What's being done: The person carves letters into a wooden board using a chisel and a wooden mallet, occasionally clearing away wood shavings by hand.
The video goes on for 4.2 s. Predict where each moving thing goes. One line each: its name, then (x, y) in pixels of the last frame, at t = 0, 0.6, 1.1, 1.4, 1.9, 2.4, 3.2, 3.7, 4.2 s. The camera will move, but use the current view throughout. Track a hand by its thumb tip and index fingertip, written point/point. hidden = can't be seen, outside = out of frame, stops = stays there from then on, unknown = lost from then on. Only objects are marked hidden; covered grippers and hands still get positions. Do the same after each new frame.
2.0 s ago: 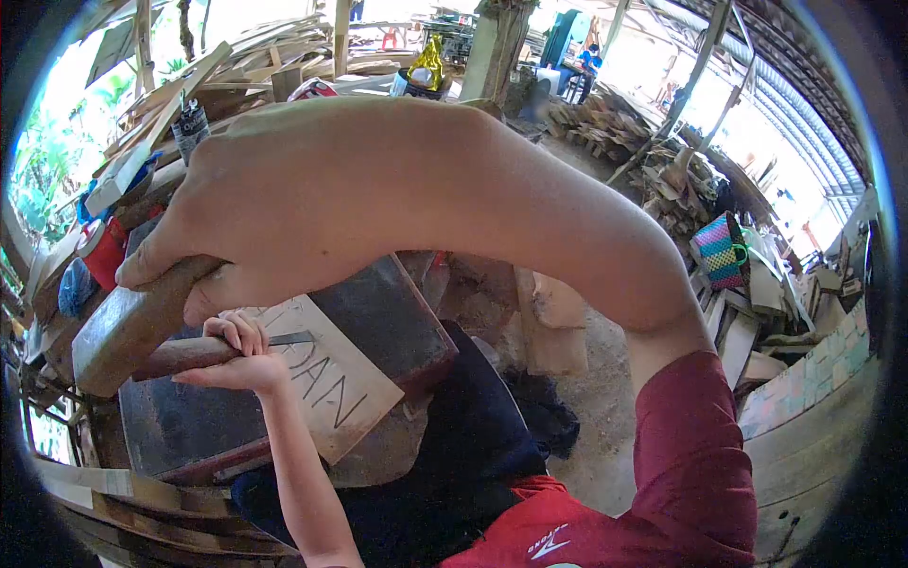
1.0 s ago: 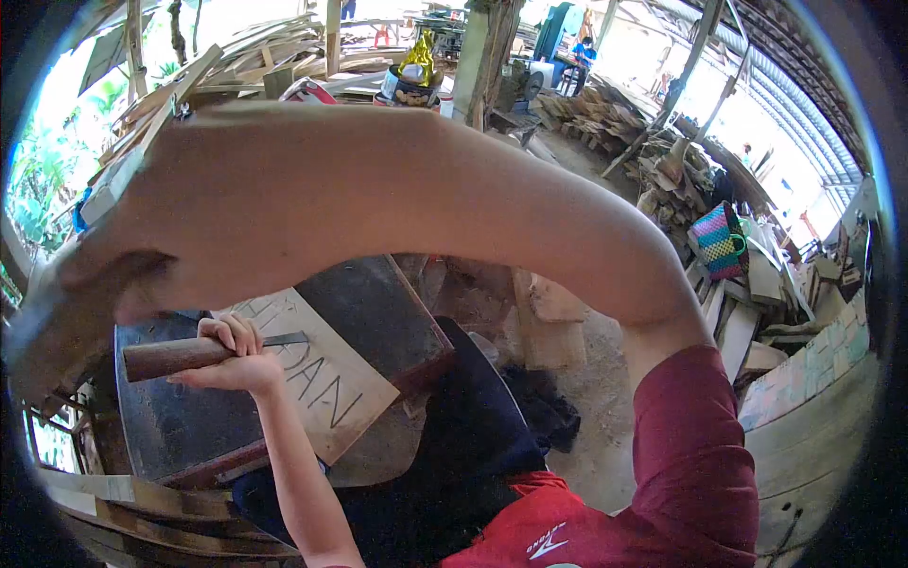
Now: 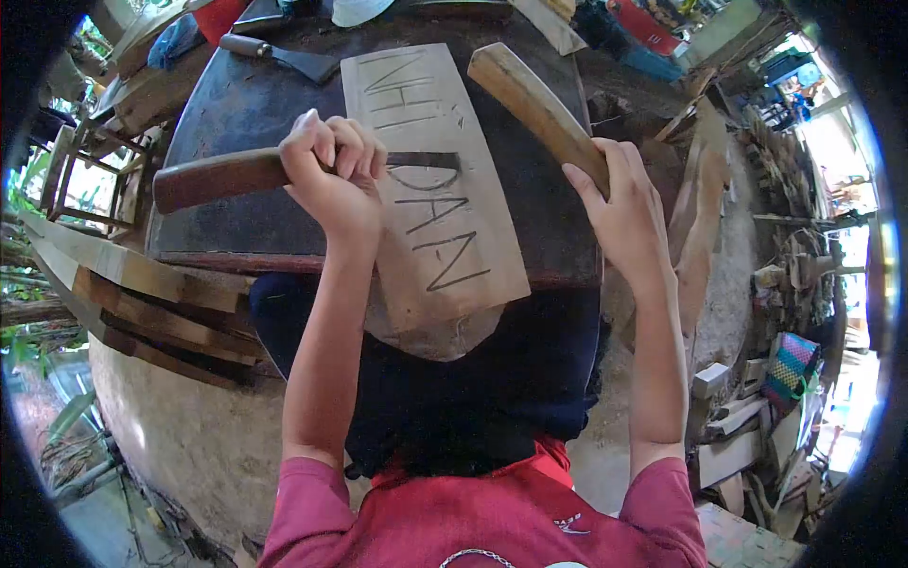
wooden-handled chisel: (277, 168) (285, 156) (320, 148) (326, 147) (323, 155) (293, 164) stops
long wooden club mallet: (565, 135) (547, 125) (554, 140) stops
left hand: (304, 115)/(325, 154) (237, 144)/(302, 124) (256, 129)/(342, 121) (267, 127)/(349, 120) (273, 125)/(355, 122) (285, 123)/(355, 124) stops
right hand: (576, 165)/(599, 147) (542, 146)/(558, 104) (470, 200)/(464, 165) (475, 197)/(468, 162) (466, 158)/(474, 143) (470, 153)/(473, 140) (464, 148)/(470, 142) (466, 151)/(467, 143) (479, 145)/(486, 138)

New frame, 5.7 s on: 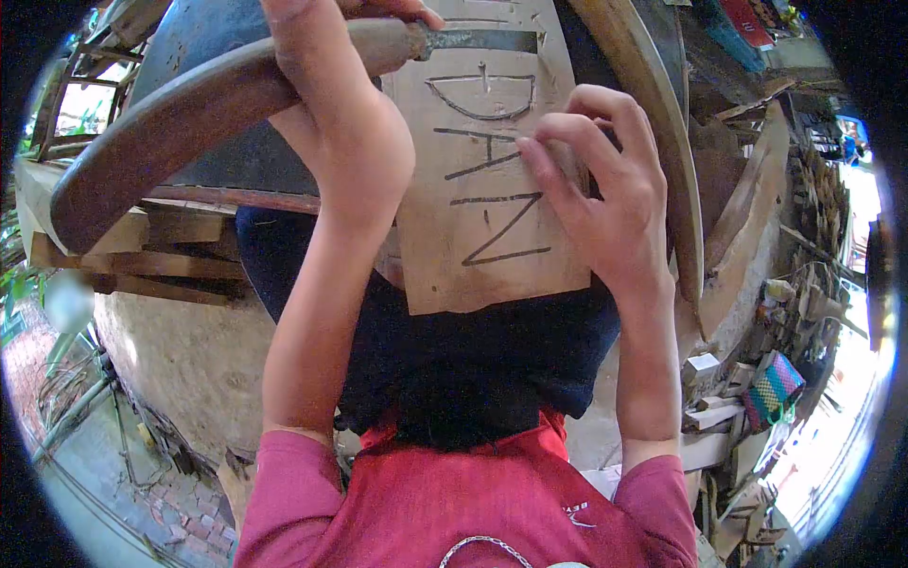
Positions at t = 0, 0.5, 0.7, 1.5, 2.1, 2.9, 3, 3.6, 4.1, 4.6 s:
wooden-handled chisel: (272, 74) (598, 295) (625, 320) (617, 270) (629, 270) (637, 279) (640, 277) (652, 258) (664, 234) (617, 261)
left hand: outside/(406, 2) (617, 222)/(647, 174) (601, 304)/(701, 246) outside outside unknown
right hand: (537, 150)/(540, 120) (714, 283)/(605, 209) (628, 343)/(602, 283) (642, 343)/(641, 274) (662, 342)/(652, 272) (649, 349)/(648, 288) (660, 332)/(665, 270) unknown

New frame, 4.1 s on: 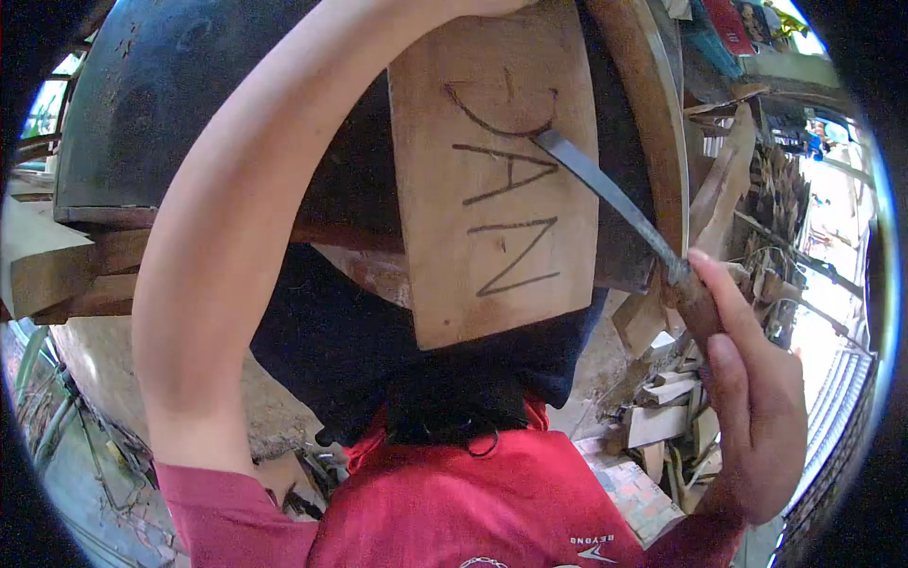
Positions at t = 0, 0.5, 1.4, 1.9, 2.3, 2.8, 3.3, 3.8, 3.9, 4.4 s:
wooden-handled chisel: (678, 273) (620, 284) (628, 283) (668, 265) (683, 248) (656, 257) (634, 264) (622, 315) (605, 329) (620, 309)
lettered wooden board: (497, 131) (497, 131) (497, 131) (497, 131) (497, 131) (497, 131) (497, 131) (495, 116) (485, 112) (458, 172)
right hand: (726, 336)/(706, 267) (639, 342)/(646, 270) (639, 332)/(649, 267) (697, 318)/(686, 252) (729, 311)/(708, 243) unknown

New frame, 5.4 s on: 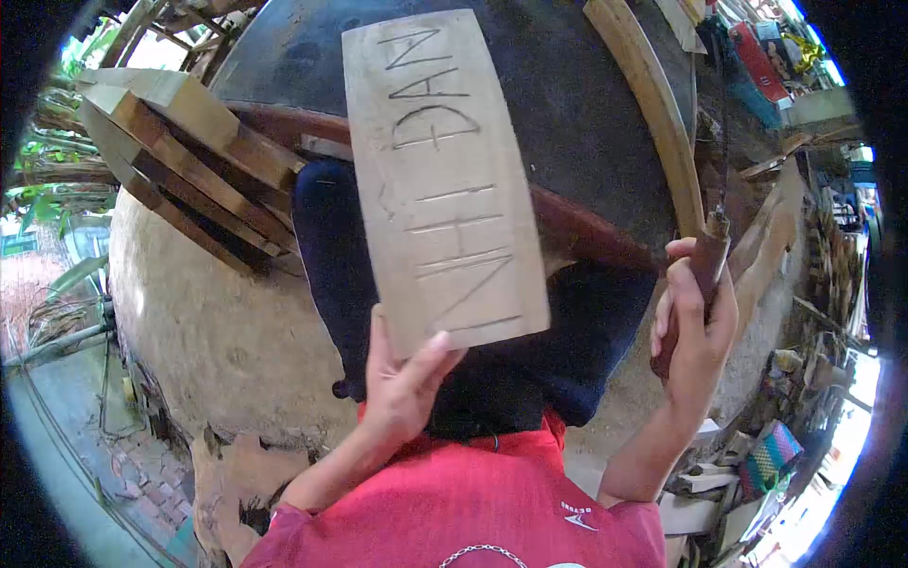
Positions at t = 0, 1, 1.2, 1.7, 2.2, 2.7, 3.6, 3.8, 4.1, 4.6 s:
wooden-handled chisel: (715, 230) (635, 196) (651, 193) (617, 151) (612, 146) (616, 143) (622, 138) (625, 140) (616, 133) (618, 135)
long wooden club mallet: (661, 114) (661, 114) (661, 114) (661, 114) (650, 90) (754, 261) (763, 319) (763, 313) (749, 298) (748, 296)
lettered wooden board: (440, 173) (512, 146) stops
left hand: (432, 336)/(417, 302) (662, 210)/(666, 162) (666, 209)/(659, 178) (653, 172)/(650, 152) (653, 162)/(646, 146) (672, 162)/(654, 138) (674, 173)/(644, 138) (679, 179)/(649, 142) (685, 173)/(651, 133) (682, 182)/(647, 143)
right hand: (679, 265)/(673, 247) (709, 269)/(731, 184) (747, 237)/(768, 179) (746, 170)/(736, 159) (728, 168)/(707, 160) (788, 263)/(743, 264) (783, 329)/(757, 300) (788, 322)/(766, 288) (780, 302)/(760, 268) (777, 300)/(755, 268)

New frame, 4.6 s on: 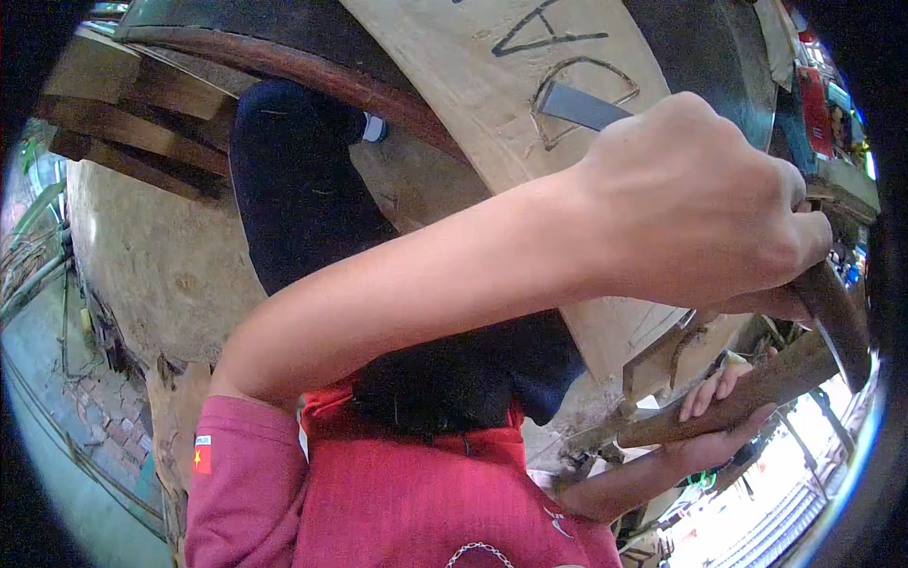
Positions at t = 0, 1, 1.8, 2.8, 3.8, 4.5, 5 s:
wooden-handled chisel: (731, 196) (736, 198) (736, 190) (753, 252) (742, 218) (745, 232) (746, 227)
long wooden club mallet: (752, 393) (761, 405) (767, 443) (758, 423) (761, 418) (744, 440) (751, 446)
left hand: (779, 318)/(761, 230) (770, 291)/(744, 218) (772, 293)/(765, 217) (753, 378)/(751, 274) (761, 343)/(750, 243) (764, 332)/(751, 232) (759, 318)/(755, 220)
right hand: (774, 408)/(766, 352) (751, 441)/(734, 391) (772, 461)/(759, 408) (756, 441)/(755, 386) (757, 450)/(746, 398) (716, 474)/(711, 423) (707, 470)/(715, 411)

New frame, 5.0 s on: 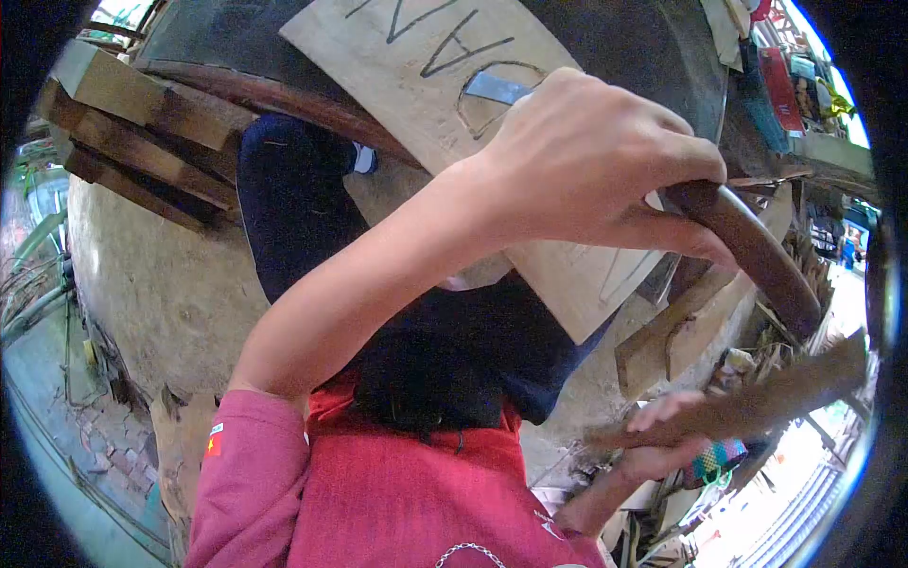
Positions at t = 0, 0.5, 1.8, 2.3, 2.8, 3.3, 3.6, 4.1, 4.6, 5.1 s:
wooden-handled chisel: (674, 185) (665, 214) (665, 193) (659, 182) (658, 230) (665, 210) (668, 207) (672, 186) (673, 181) (629, 285)
long wooden club mallet: (745, 409) (736, 398) (710, 455) (712, 448) (712, 434) (716, 439) (714, 455) (726, 508) (719, 456) (704, 440)
left hand: (704, 261)/(684, 178) (680, 298)/(662, 215) (687, 291)/(676, 197) (683, 278)/(669, 182) (660, 324)/(632, 214) (669, 319)/(639, 195) (673, 323)/(636, 190) (687, 319)/(633, 175) (695, 306)/(642, 168) (653, 313)/(596, 253)
right hand: (704, 441)/(706, 386) (721, 431)/(689, 392) (669, 463)/(673, 403) (665, 455)/(679, 399) (677, 457)/(693, 393) (669, 463)/(687, 394) (656, 478)/(657, 412) (661, 510)/(691, 437) (642, 466)/(671, 416) (642, 434)/(661, 406)

